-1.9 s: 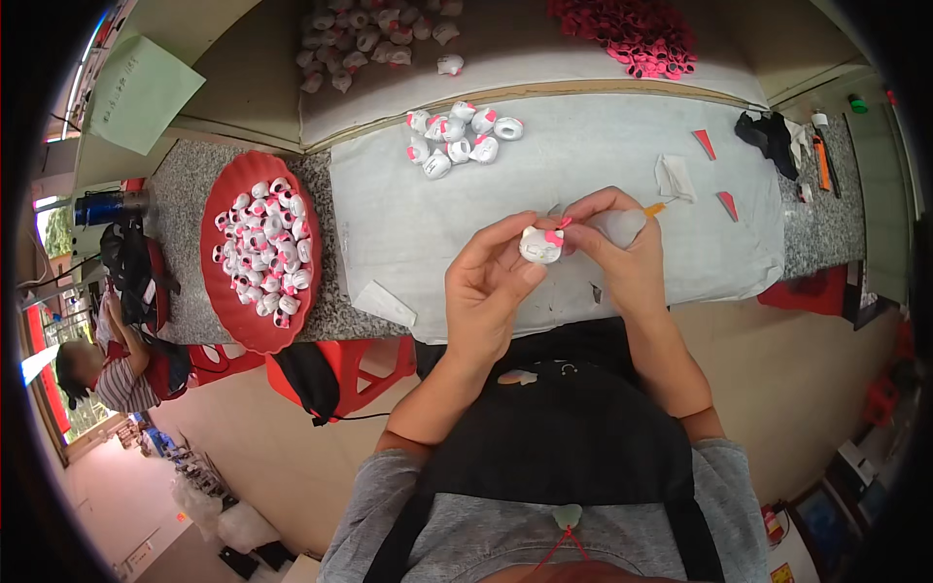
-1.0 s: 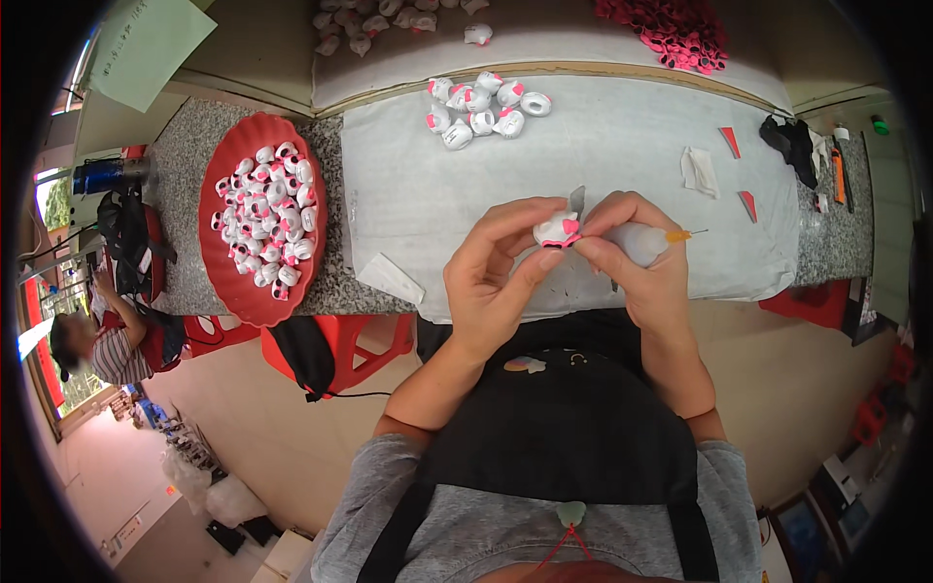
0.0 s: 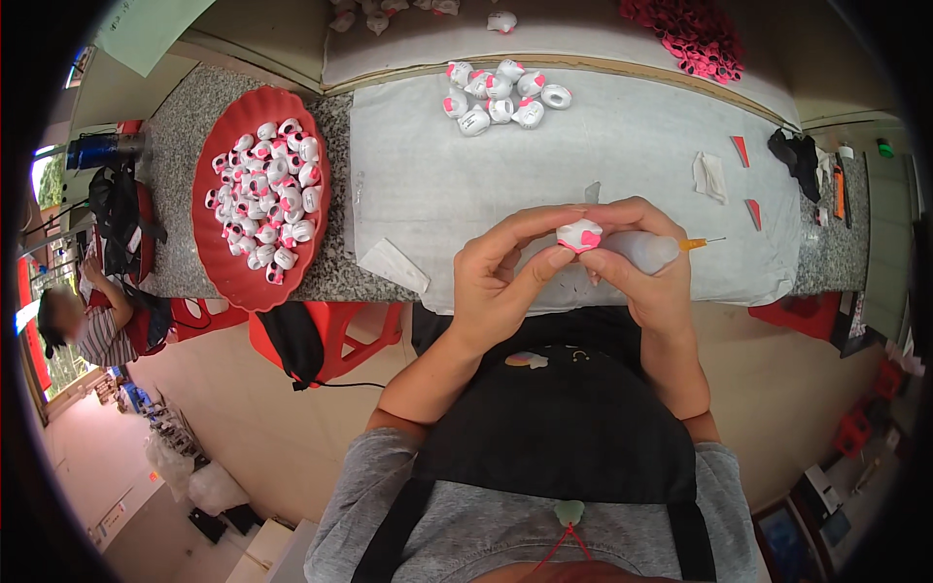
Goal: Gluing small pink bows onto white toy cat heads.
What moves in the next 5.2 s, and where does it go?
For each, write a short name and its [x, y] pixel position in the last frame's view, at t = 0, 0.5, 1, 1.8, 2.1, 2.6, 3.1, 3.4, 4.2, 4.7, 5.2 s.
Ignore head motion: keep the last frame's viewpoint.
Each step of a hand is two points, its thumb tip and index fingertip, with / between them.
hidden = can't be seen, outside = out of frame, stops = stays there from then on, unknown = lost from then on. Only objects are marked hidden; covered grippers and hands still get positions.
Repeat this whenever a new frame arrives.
translucent glue bottle with orange needle tip: [643, 251] [648, 265] [619, 231] [709, 223] [726, 258] [666, 313] [663, 314] [671, 314] [660, 318] [702, 214] [634, 10]
white toy cat head: [579, 235] [554, 268] [247, 255] hidden hidden hidden hidden hidden hidden hidden hidden
white toy cat head: [555, 96] [555, 96] [555, 96] [559, 163] [562, 209] [558, 216] [560, 218] [563, 220] [569, 227] [485, 187] [474, 193]
left hand: [566, 256]/[572, 216] [574, 279]/[578, 241] [285, 235]/[237, 230] [569, 193]/[574, 156] [562, 230]/[553, 182] [558, 240]/[546, 184] [560, 242]/[548, 187] [560, 244]/[551, 189] [569, 252]/[565, 202] [493, 212]/[471, 165] [481, 216]/[461, 166]
right hand: [585, 259]/[585, 217] [593, 274]/[596, 239] [565, 252]/[569, 164] [700, 239]/[705, 180] [708, 276]/[747, 242] [620, 343]/[698, 307] [619, 339]/[690, 307] [626, 337]/[698, 308] [615, 344]/[683, 309] [675, 216]/[715, 194] [633, 14]/outside

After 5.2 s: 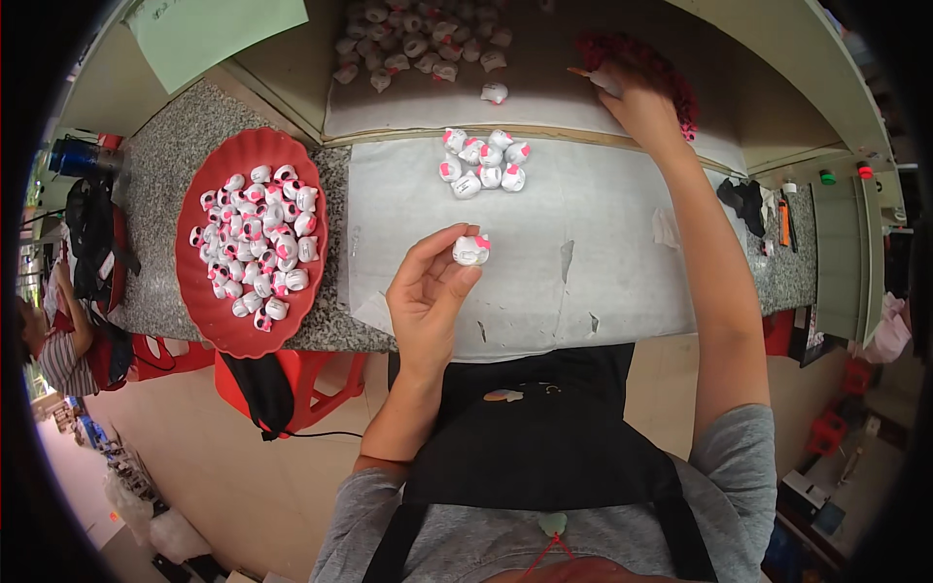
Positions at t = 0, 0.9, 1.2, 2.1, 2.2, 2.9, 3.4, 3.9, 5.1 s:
translucent glue bottle with orange needle tip: [605, 82] [632, 287] [628, 288] [614, 296] [612, 296] [608, 302] [607, 271] [632, 272] [630, 343]
white toy cat head: [471, 251] [548, 269] [558, 277] [564, 295] [564, 292] [563, 302] hidden hidden hidden
white toy cat head: [490, 154] [490, 154] [490, 154] [490, 154] [490, 154] [490, 154] [490, 154] [495, 176] [535, 276]
left hand: [476, 271]/[458, 226] [548, 287]/[545, 248] [550, 293]/[554, 258] [553, 315]/[561, 281] [553, 313]/[561, 277] [556, 323]/[558, 291] [423, 214]/[416, 183] [495, 182]/[495, 150] [539, 297]/[520, 252]
right hand: [603, 85]/[600, 66] [586, 295]/[594, 283] [580, 296]/[590, 287] [566, 314]/[572, 283] [568, 311]/[572, 277] [570, 319]/[568, 284] [586, 289]/[597, 234] [628, 288]/[618, 244] [595, 369]/[653, 334]

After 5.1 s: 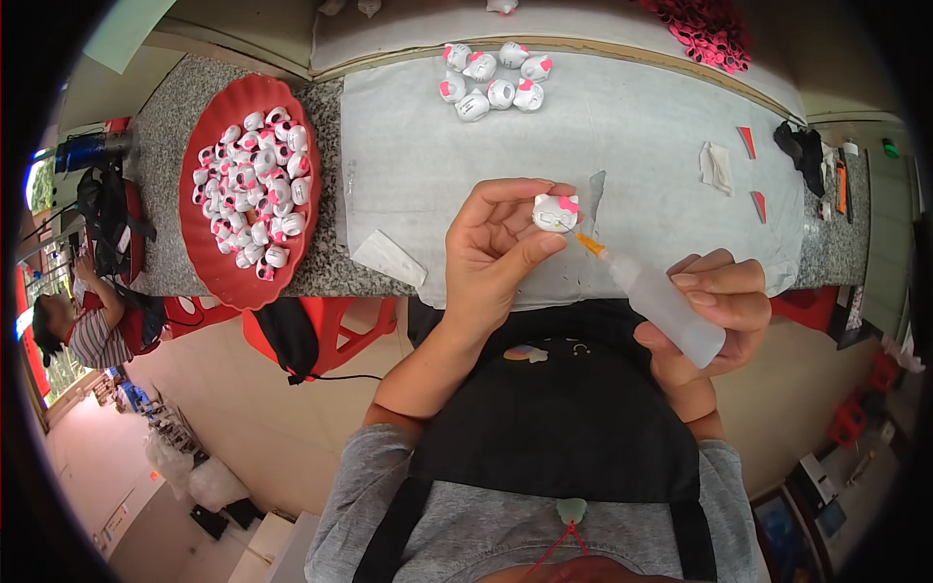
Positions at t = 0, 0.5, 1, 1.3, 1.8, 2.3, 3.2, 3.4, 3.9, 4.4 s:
translucent glue bottle with orange needle tip: [668, 310] [673, 309] [667, 314] [661, 314] [704, 216] outside [695, 217] [674, 237] [655, 239] [637, 246]
white toy cat head: [555, 213] [557, 214] [561, 217] [564, 220] [479, 176] [466, 185] [568, 207] [571, 211] [564, 215] [572, 238]
small pink bow with dark centres: hidden hidden hidden hidden hidden hidden [626, 205] [593, 239] [566, 232] [573, 252]
left hand: [560, 240]/[538, 183] [561, 241]/[542, 185] [565, 243]/[547, 188] [567, 247]/[556, 196] [490, 201]/[465, 153] [476, 211]/[448, 161] [578, 237]/[563, 182] [570, 233]/[564, 189] [565, 246]/[561, 195] [562, 254]/[572, 220]
right hand: [621, 339]/[698, 303] [631, 333]/[700, 305] [625, 338]/[693, 308] [614, 337]/[686, 307] [671, 221]/[716, 197] [649, 6]/outside [636, 215]/[646, 205] [614, 243]/[627, 232] [591, 244]/[610, 214] [577, 259]/[583, 218]

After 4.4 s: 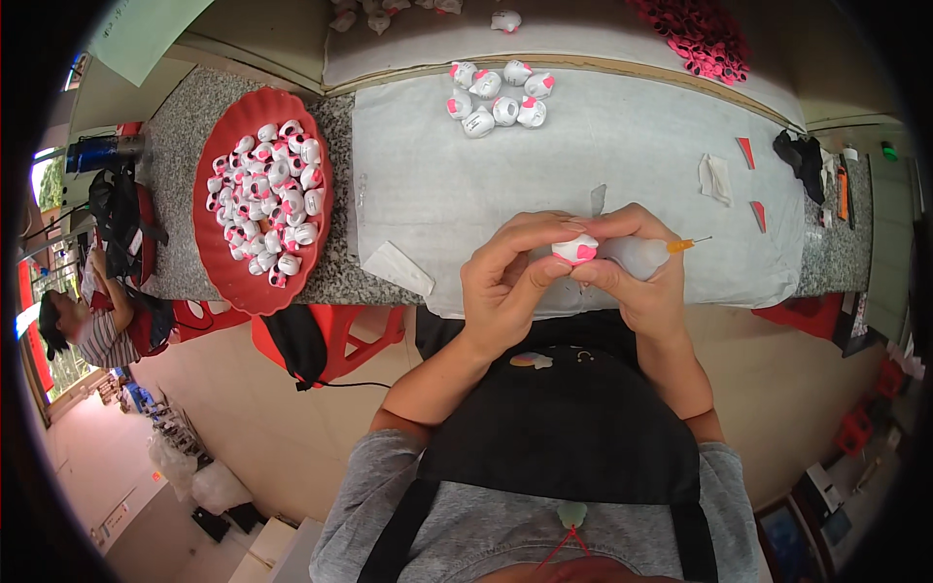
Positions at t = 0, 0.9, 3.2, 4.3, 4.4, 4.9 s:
translucent glue bottle with orange needle tip: [636, 257] [636, 265] [678, 310] [660, 318] [660, 318] [650, 319]
white toy cat head: [459, 105] [459, 105] [545, 209] [555, 218] [557, 219] [558, 225]
left hand: [564, 265]/[574, 231] [566, 286]/[574, 246] [546, 232]/[535, 174] [557, 242]/[542, 184] [557, 243]/[544, 184] [562, 251]/[553, 197]
right hand: [578, 269]/[585, 230] [582, 279]/[586, 245] [644, 339]/[706, 292] [618, 335]/[684, 309] [609, 338]/[677, 310] [606, 337]/[669, 311]

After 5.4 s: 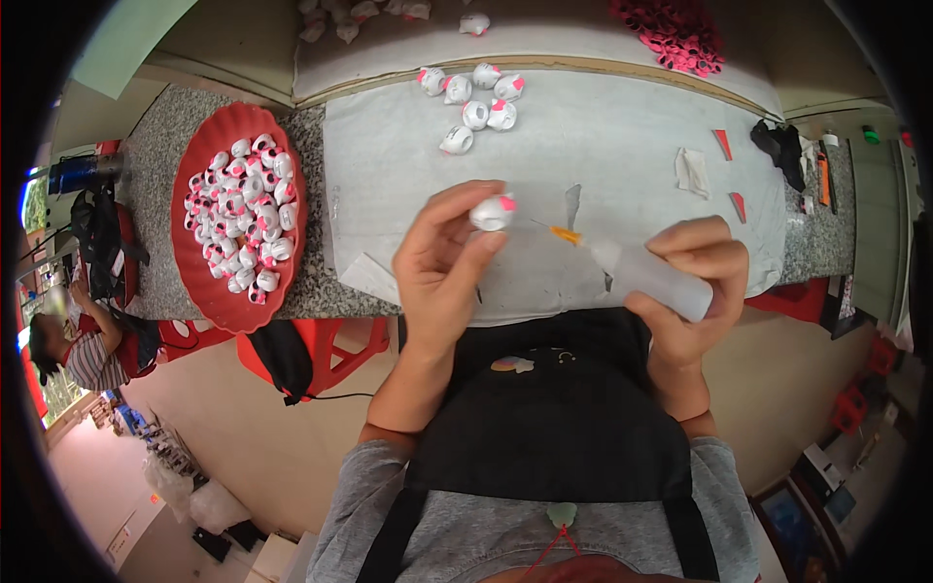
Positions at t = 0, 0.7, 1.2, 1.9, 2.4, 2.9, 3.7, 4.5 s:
translucent glue bottle with orange needle tip: [655, 278] outside [646, 213] [622, 239] [605, 247] [600, 245] [593, 238] [604, 243]
white toy cat head: [493, 213] [423, 200] [524, 198] [539, 230] [543, 245] [535, 232] [530, 228] [540, 240]
small pink bow with dark centres: hidden hidden [568, 225] [543, 244] [542, 259] [535, 247] [530, 242] [539, 255]
left hand: [499, 237]/[485, 189] [437, 222]/[408, 176] [529, 224]/[513, 174] [545, 258]/[537, 210] [534, 264]/[538, 226] [526, 256]/[528, 212] [520, 251]/[520, 211] [529, 257]/[528, 222]
right hand: [621, 289]/[679, 259] outside [586, 223]/[597, 211] [563, 249]/[579, 226] [547, 269]/[557, 226] [543, 257]/[548, 217] [540, 251]/[541, 215] [545, 259]/[548, 227]

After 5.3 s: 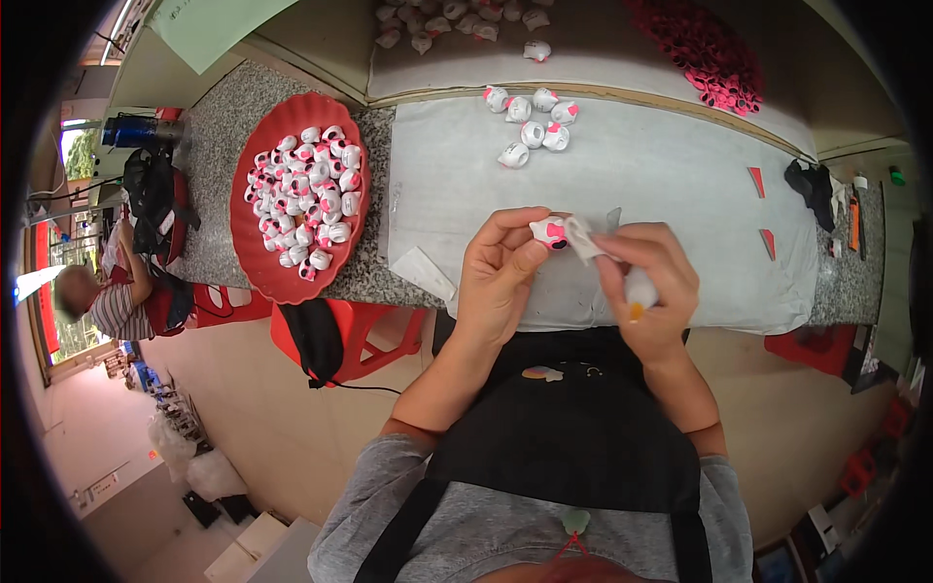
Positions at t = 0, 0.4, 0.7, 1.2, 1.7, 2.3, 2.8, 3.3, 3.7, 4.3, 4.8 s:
translucent glue bottle with orange needle tip: [640, 289] [604, 304] [750, 267] [643, 278] [668, 264] [675, 243] [667, 294] [642, 323] [644, 326] [643, 330] [635, 326]
white toy cat head: [550, 230] [536, 223] [534, 217] [583, 253] hidden hidden hidden hidden hidden hidden hidden
white toy cat head: [513, 154] [513, 154] [513, 154] [513, 154] [513, 154] [530, 203] [542, 228] [552, 236] [554, 238] stops
small pink bow with dark centres: [555, 243] [545, 234] [536, 227] [591, 262] hidden hidden hidden hidden hidden hidden hidden
crumpled white tissue: [582, 239] [552, 249] [722, 230] [702, 228] stops
left hand: [540, 247]/[542, 212] [533, 242]/[524, 207] [522, 227]/[529, 191] [578, 269]/[579, 240] [443, 182]/[434, 154] [518, 208]/[517, 185] [539, 249]/[529, 206] [552, 259]/[539, 209] [554, 261]/[542, 212] [559, 264]/[549, 215] [561, 266]/[557, 224]
right hand: [611, 253]/[613, 237] [589, 260]/[588, 242] [721, 246]/[734, 224] [594, 272]/[600, 238] [625, 262]/[633, 227] [669, 261]/[680, 226] [639, 314]/[693, 269] [591, 349]/[652, 311] [594, 352]/[650, 315] [593, 352]/[646, 319] [594, 345]/[649, 313]

